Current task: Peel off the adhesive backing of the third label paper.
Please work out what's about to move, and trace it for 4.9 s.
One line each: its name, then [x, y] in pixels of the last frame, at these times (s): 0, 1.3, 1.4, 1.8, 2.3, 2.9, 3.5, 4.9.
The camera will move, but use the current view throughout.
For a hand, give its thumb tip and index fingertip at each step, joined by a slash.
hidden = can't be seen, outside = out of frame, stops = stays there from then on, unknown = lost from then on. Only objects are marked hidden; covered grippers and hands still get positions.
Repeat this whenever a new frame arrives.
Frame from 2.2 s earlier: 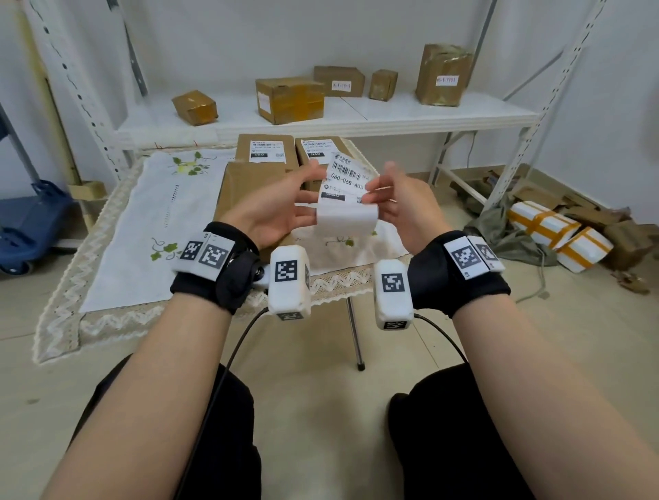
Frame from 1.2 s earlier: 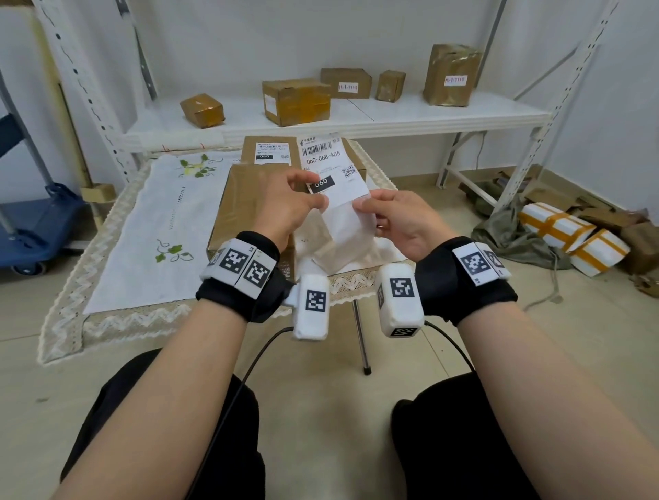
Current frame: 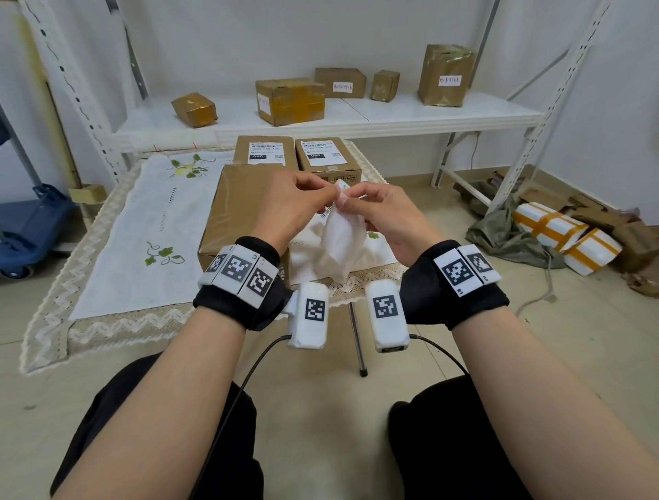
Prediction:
white printed shipping label: [341, 196] [330, 178] [328, 174] [336, 174] [342, 175] [347, 176] [348, 175] [337, 178]
translucent white backing paper: [342, 237] [358, 232] [357, 232] [358, 231] [347, 234] [353, 224] [358, 226] [363, 216]
right hand: [336, 200]/[340, 203] [341, 200]/[349, 206] [341, 199]/[354, 205] [341, 202]/[354, 201] [342, 200]/[345, 193] [348, 196]/[350, 189] [334, 221]/[349, 205] [352, 213]/[357, 192]

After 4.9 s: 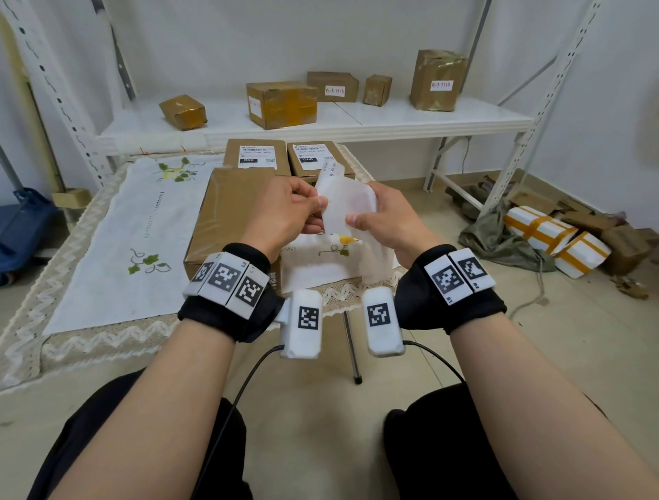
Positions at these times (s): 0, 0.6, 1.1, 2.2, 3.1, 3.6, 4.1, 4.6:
white printed shipping label: [329, 182] [329, 184] [333, 183] [326, 189] [319, 191] [317, 201] [314, 198] [311, 194]
left hand: [322, 197]/[322, 201] [321, 198]/[320, 201] [323, 198]/[319, 199] [311, 195]/[308, 193] [305, 190]/[300, 189] [311, 195]/[306, 194] [304, 196]/[302, 193] [297, 193]/[294, 189]
right hand: [346, 218]/[351, 196] [357, 215]/[359, 194] [356, 212]/[364, 193] [363, 209]/[367, 191] [356, 217]/[361, 198] [339, 195]/[341, 202] [350, 194]/[355, 204] [356, 194]/[362, 203]

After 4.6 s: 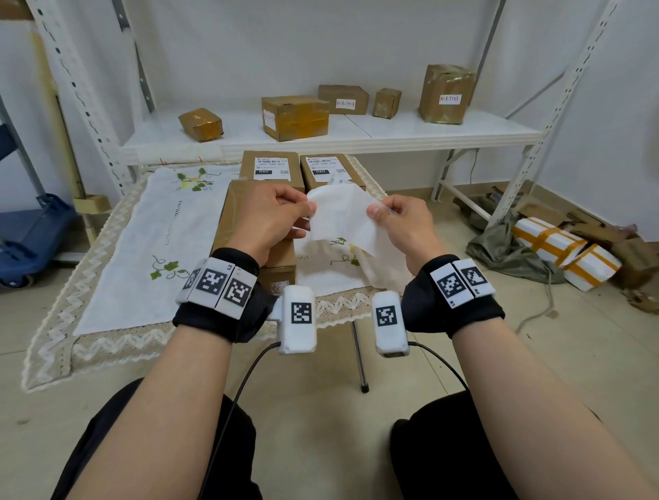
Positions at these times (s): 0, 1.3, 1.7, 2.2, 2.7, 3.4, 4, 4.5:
white printed shipping label: [325, 207] [313, 204] [312, 205] [312, 204] [321, 217] [312, 208] [303, 198] [300, 192]
translucent white backing paper: [368, 234] [360, 230] [363, 225] [366, 221] [361, 240] [362, 231] [361, 223] [361, 220]
left hand: [313, 206]/[310, 202] [294, 198]/[291, 195] [293, 198]/[291, 195] [290, 194]/[288, 190] [311, 206]/[309, 203] [294, 197]/[290, 193] [283, 187]/[276, 182] [275, 180]/[272, 176]
right hand: [368, 206]/[374, 216] [345, 231]/[360, 234] [350, 227]/[365, 227] [353, 224]/[366, 221] [346, 202]/[349, 216] [360, 199]/[360, 215] [368, 199]/[368, 209] [368, 197]/[368, 211]

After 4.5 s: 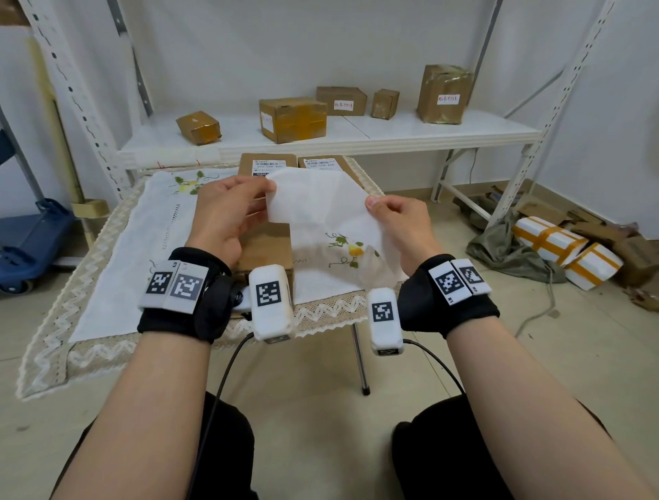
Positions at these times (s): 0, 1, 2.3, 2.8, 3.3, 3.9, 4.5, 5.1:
white printed shipping label: [297, 195] [306, 195] [287, 188] [284, 187] [281, 185] [279, 184] [284, 191] [241, 169]
translucent white backing paper: [359, 223] [356, 227] [352, 210] [352, 208] [352, 205] [343, 214] [359, 219] [357, 200]
left hand: [271, 183]/[268, 179] [289, 183]/[285, 178] [258, 171]/[258, 166] [251, 168]/[249, 162] [245, 170]/[244, 164] [253, 167]/[252, 160] [251, 173]/[250, 166] [233, 162]/[231, 160]
right hand: [366, 199]/[366, 213] [331, 231]/[342, 227] [339, 229]/[354, 226] [341, 226]/[354, 222] [342, 222]/[355, 219] [336, 199]/[340, 203] [337, 194]/[342, 197] [362, 190]/[374, 175]

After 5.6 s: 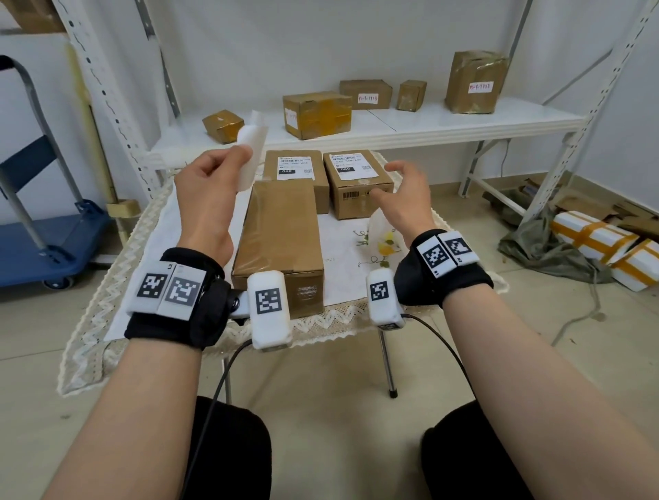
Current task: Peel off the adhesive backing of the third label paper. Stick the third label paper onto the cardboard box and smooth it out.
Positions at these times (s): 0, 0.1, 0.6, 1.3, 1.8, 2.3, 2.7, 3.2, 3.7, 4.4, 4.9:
white printed shipping label: [250, 150] [249, 147] [258, 142] [281, 183] [277, 189] [275, 195] [273, 205] [279, 215] stops
translucent white backing paper: [385, 239] [383, 240] [416, 228] stops
left hand: [247, 146]/[249, 151] [247, 142]/[249, 148] [265, 161]/[255, 152] [263, 182]/[268, 169] [261, 195]/[264, 164] [259, 198]/[256, 163] [257, 195]/[262, 166] [270, 207]/[274, 181] [274, 213]/[272, 185] [273, 214]/[275, 189] [279, 218]/[276, 192]
right hand: [372, 189]/[385, 166] [367, 181]/[375, 162] [283, 138]/[285, 159] [292, 211]/[286, 197] [288, 217]/[287, 200] [291, 193]/[289, 196] [293, 199]/[300, 184] [307, 209]/[302, 202] [305, 214]/[292, 216] [305, 213]/[282, 221] [293, 217]/[284, 221]

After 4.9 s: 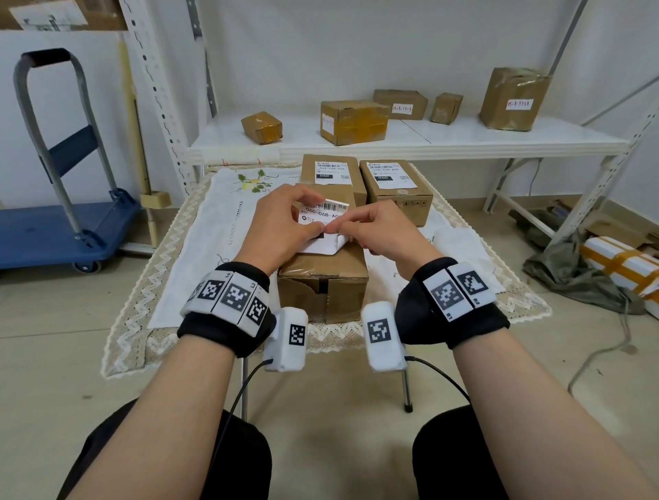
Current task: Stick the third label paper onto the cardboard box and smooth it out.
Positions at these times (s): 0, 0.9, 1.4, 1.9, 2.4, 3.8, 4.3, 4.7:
left hand: [322, 222]/[322, 197] [323, 222]/[328, 196] [333, 243]/[325, 195] [323, 250]/[316, 200] [303, 230]/[312, 204] [323, 221]/[290, 204] [304, 213]/[292, 209] [311, 217]/[291, 209]
right hand: [338, 222]/[328, 225] [343, 218]/[330, 200] [326, 223]/[330, 200] [331, 243]/[335, 208] [343, 231]/[337, 214] [328, 231]/[351, 209] [331, 231]/[356, 200] [326, 247]/[350, 200]

